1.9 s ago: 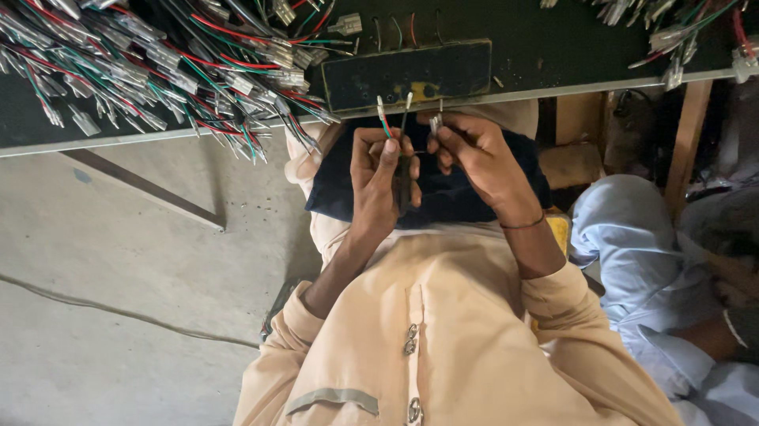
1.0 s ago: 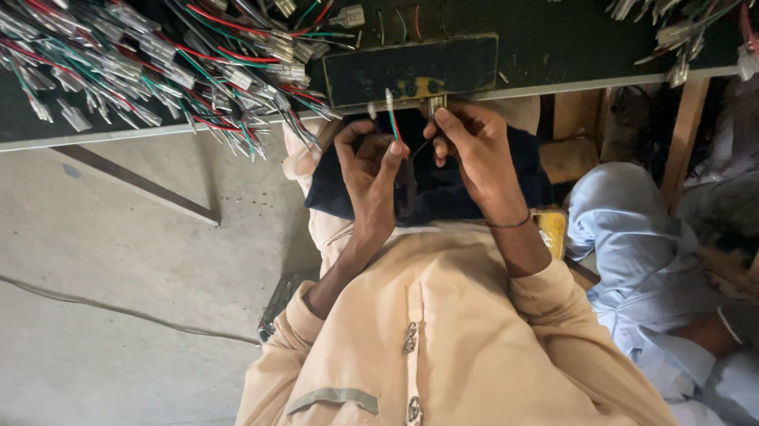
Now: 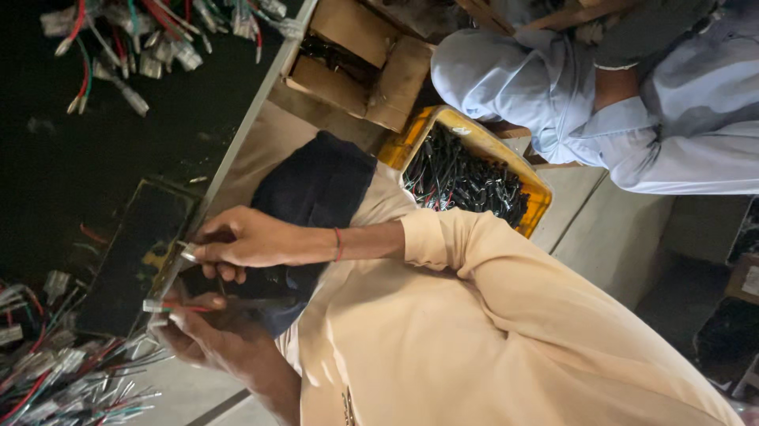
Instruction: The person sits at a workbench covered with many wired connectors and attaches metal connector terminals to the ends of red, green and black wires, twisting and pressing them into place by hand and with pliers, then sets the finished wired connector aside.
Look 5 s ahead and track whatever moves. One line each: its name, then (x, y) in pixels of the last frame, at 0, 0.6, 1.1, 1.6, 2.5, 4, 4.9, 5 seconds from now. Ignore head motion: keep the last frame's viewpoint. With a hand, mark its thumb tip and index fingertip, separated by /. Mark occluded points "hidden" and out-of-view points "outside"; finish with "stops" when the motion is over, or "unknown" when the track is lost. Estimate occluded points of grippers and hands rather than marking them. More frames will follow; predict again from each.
black-sleeved cable with red, green and black wires and metal terminals: (223, 304) (231, 290) (231, 279) (239, 273) (255, 242) (250, 257) stops
left hand: (179, 307)/(176, 292) (178, 303)/(195, 302) (194, 280)/(201, 275) (221, 262)/(209, 260) (221, 233)/(226, 232) (209, 262)/(210, 266) (210, 256)/(209, 259) (210, 254)/(209, 257)
right hand: (191, 253)/(189, 264) (181, 252)/(183, 264) (173, 241)/(180, 254) (186, 241)/(201, 252) (204, 216)/(215, 224) (218, 243)/(221, 245) (217, 235)/(221, 238) (217, 235)/(220, 237)

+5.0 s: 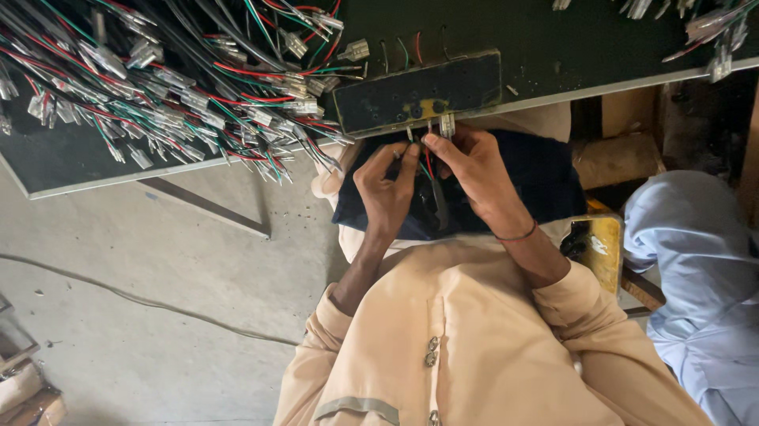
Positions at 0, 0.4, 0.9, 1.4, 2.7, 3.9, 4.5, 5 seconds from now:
right hand: (429, 139)/(424, 141) (428, 140)/(424, 142) (426, 139)/(422, 144) (420, 135)/(415, 142) (421, 136)/(414, 144) (420, 132)/(415, 135) (418, 137)/(415, 143) (408, 140)/(408, 146)

